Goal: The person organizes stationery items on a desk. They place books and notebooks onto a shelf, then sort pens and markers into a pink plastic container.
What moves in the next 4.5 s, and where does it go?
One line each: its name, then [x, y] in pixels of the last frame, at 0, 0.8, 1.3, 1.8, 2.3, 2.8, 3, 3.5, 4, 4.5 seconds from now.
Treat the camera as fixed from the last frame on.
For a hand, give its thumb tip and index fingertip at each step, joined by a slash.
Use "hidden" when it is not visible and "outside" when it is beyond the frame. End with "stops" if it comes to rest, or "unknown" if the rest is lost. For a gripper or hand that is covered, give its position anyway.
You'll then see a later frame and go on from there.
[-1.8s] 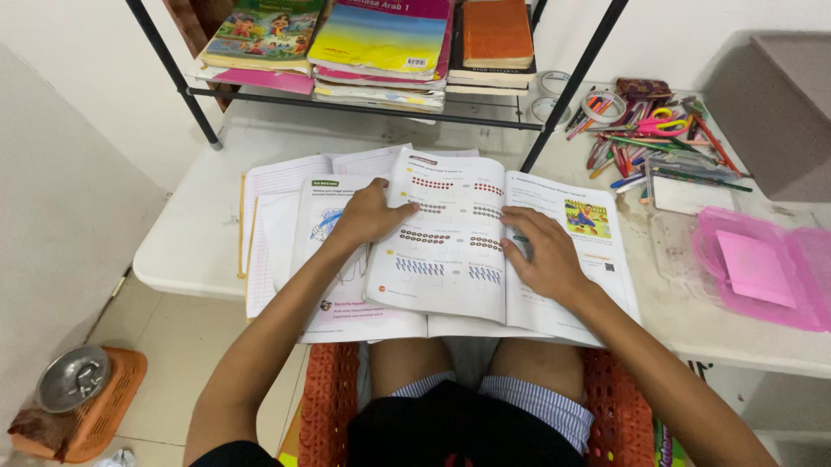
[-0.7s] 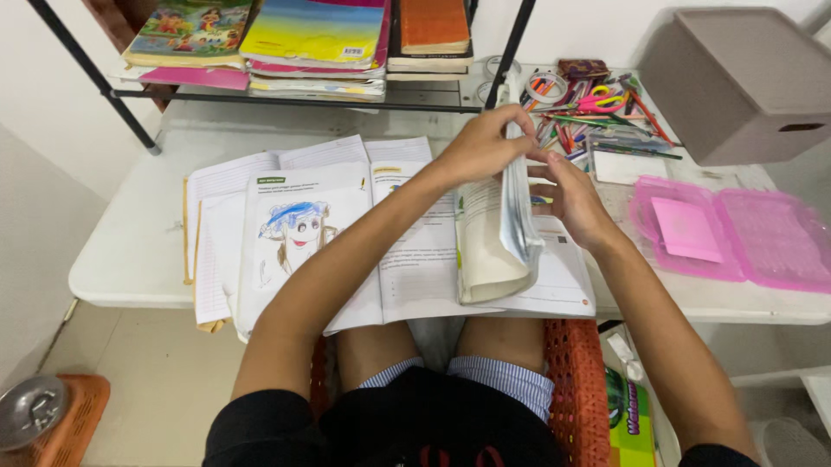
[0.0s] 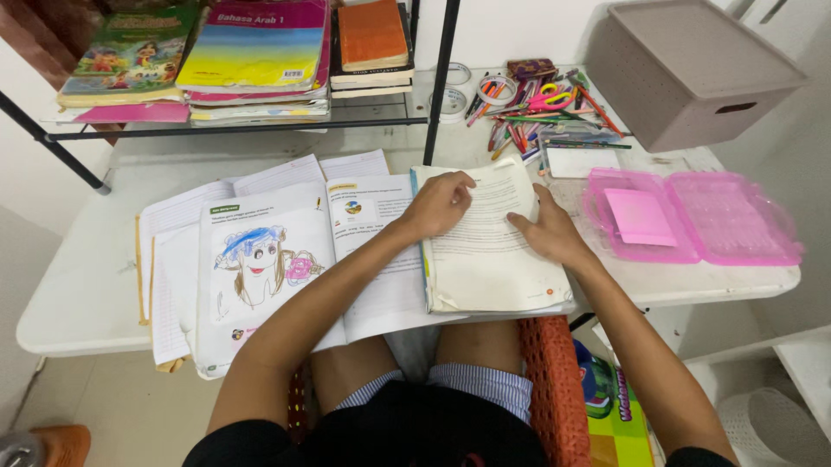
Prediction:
worn cream-paged textbook with blue spine: [491, 240] [474, 243] [478, 240] [484, 237] [445, 230] [384, 217] [354, 218] [289, 164] [256, 29] [256, 36]
left hand: [467, 197]/[471, 185] [432, 214]/[406, 207] [440, 217]/[428, 196] [451, 223]/[433, 187] [416, 218]/[400, 170] [336, 206]/[319, 167] [307, 208]/[289, 174] [232, 193]/[211, 155] [202, 37]/outside [207, 32]/[203, 3]
right hand: [509, 215]/[531, 183] [478, 236]/[485, 211] [480, 238]/[488, 213] [486, 235]/[493, 212] [492, 224]/[523, 185] [441, 222]/[440, 192] [410, 233]/[411, 186] [355, 162]/[361, 124] [313, 33]/[320, 5] [309, 33]/[309, 29]

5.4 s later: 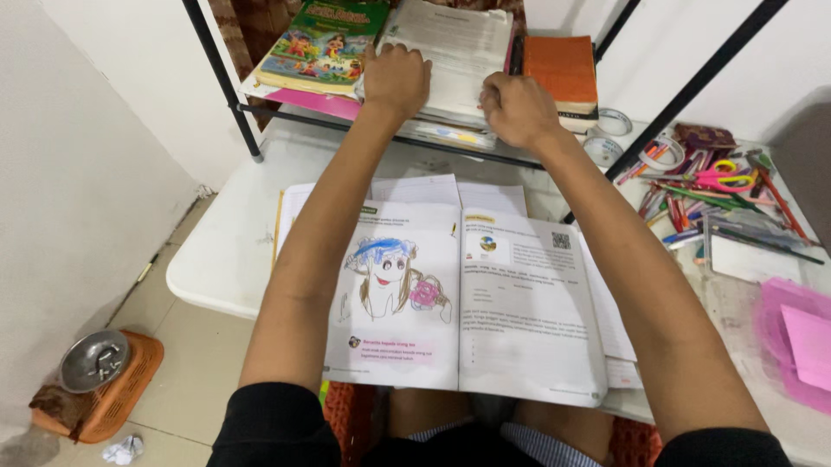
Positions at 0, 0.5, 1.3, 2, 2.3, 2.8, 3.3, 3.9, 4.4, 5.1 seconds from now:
worn cream-paged textbook with blue spine: [444, 62] [436, 97] stops
white coverless workbook with colored drawing: [460, 296] [460, 296] [460, 296] [460, 296] [483, 291] [482, 291] [544, 302] [547, 303] [544, 305] [552, 301]
left hand: [425, 67]/[412, 66] [416, 243]/[407, 212] [443, 270]/[431, 238] [395, 281]/[361, 245] [395, 268]/[349, 222] [400, 231]/[392, 206] [589, 235]/[576, 213] [613, 262]/[593, 276] [506, 262]/[490, 262] [510, 298]/[489, 273]
right hand: [489, 95]/[486, 94] [517, 254]/[518, 233] [559, 302]/[582, 268] [562, 301]/[587, 269] [561, 302]/[586, 270] [558, 304]/[585, 272] [577, 303]/[596, 273] [620, 286]/[617, 275] [612, 300]/[627, 285] [608, 331]/[626, 308]

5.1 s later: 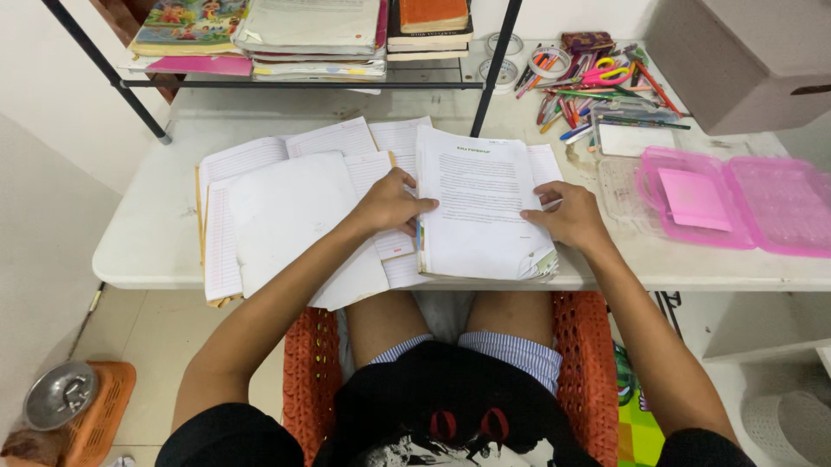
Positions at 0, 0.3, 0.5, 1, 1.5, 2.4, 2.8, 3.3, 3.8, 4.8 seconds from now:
white coverless workbook with colored drawing: [480, 208] [482, 205] [483, 198] [466, 189] [397, 196] outside outside outside outside [295, 13]
left hand: [430, 202]/[411, 189] [440, 200]/[424, 178] [439, 197]/[430, 170] [415, 192]/[409, 156] [347, 209]/[335, 175] [243, 30]/[234, 4] outside [262, 12]/[253, 1] [266, 12]/outside [277, 26]/[271, 17]
right hand: [526, 216]/[538, 193] [525, 218]/[537, 197] [525, 218]/[540, 192] [518, 202]/[513, 192] [454, 219]/[452, 194] outside outside outside outside [391, 93]/[386, 62]

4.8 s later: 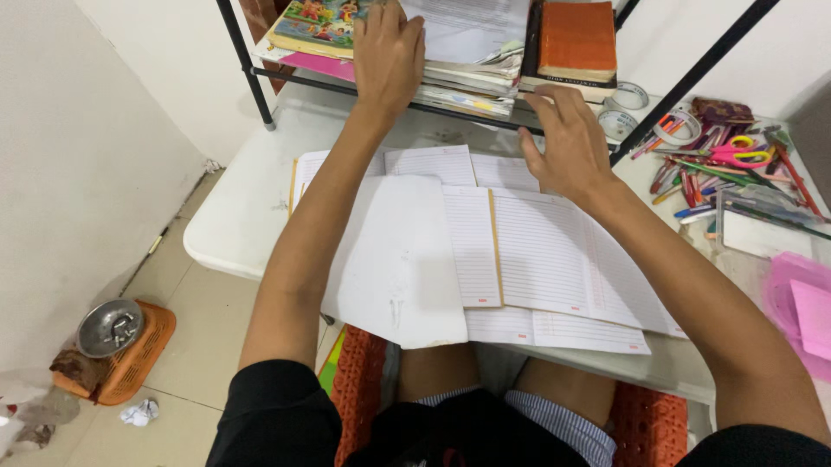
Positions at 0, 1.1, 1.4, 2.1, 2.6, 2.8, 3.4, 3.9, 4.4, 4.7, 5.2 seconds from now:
loose Pintar Bahasa Indonesia book cover: [393, 259] [401, 227] [471, 221] [526, 249] [514, 151] [503, 75] outside outside outside outside outside
left hand: [422, 33]/[419, 22] [363, 207]/[347, 170] [419, 190]/[422, 124] [483, 261]/[485, 215] [427, 165]/[432, 169] [405, 96]/[407, 94] outside outside outside outside outside
right hand: [525, 133]/[531, 99] [462, 245]/[460, 224] [535, 196]/[504, 203] [594, 242]/[586, 219] [591, 164]/[588, 142] [556, 128]/[576, 87] [506, 24]/outside [503, 32]/[509, 15] [500, 19]/[504, 2] [495, 26]/[506, 19] [501, 27]/[516, 53]

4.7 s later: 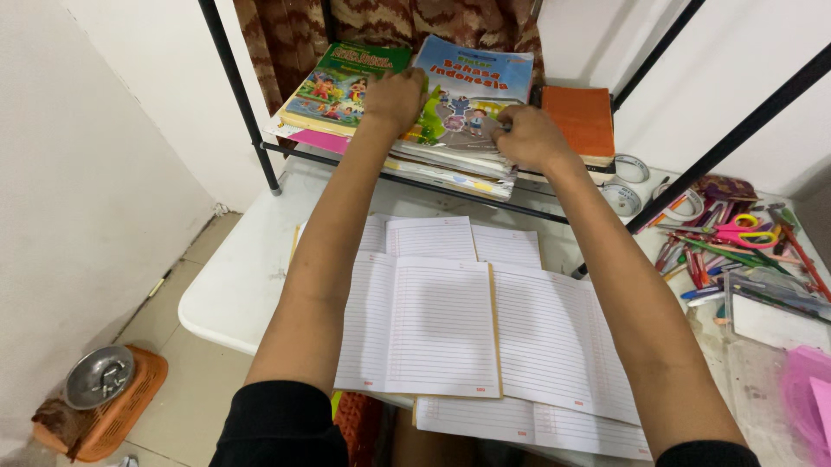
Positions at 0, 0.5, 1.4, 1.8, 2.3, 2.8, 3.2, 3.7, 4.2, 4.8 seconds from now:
loose Pintar Bahasa Indonesia book cover: [467, 93] [468, 102] [451, 122] stops
lined notebook with tan paper cover: [391, 323] [391, 323] [391, 323] [391, 323] [391, 325] [414, 321] [480, 335] [505, 340] [554, 361] [558, 363]
left hand: [426, 95]/[418, 81] [429, 95]/[413, 99] [384, 253]/[378, 239] [326, 306]/[302, 280] [317, 310]/[284, 286] [342, 313]/[310, 278] [391, 316]/[374, 269] [488, 290]/[497, 260] [631, 374]/[599, 333] [504, 353]/[502, 332]
right hand: [491, 131]/[501, 124] [495, 137]/[511, 158] [507, 301]/[506, 279] [491, 321]/[497, 299] [483, 329]/[500, 298] [503, 322]/[507, 307] [580, 348]/[581, 331] [597, 362]/[595, 343] [643, 343]/[601, 348] [607, 366]/[595, 345]

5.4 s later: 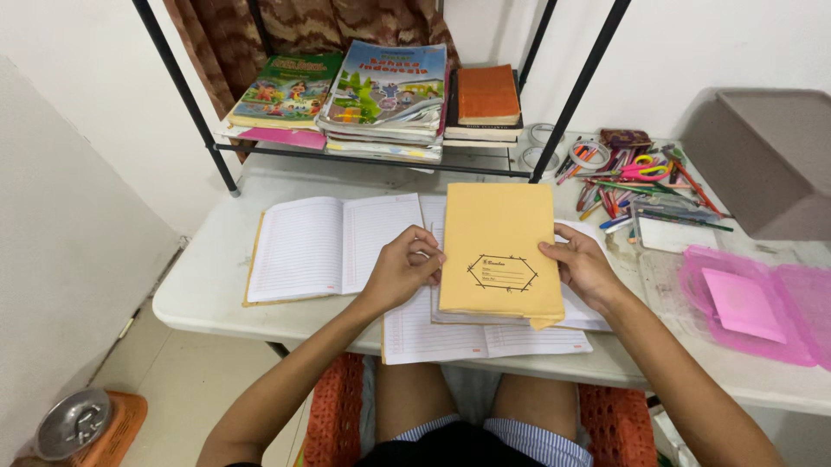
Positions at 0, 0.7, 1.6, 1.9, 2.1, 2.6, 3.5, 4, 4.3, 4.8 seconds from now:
lined notebook with tan paper cover: [500, 252] [478, 69] outside outside outside outside outside outside outside hidden
left hand: [442, 257]/[436, 248] [406, 108]/[405, 75] outside outside outside outside outside outside outside [397, 35]/[389, 31]
right hand: [541, 242]/[531, 230] [541, 56]/[537, 33] outside outside outside outside outside outside outside [476, 85]/[477, 82]

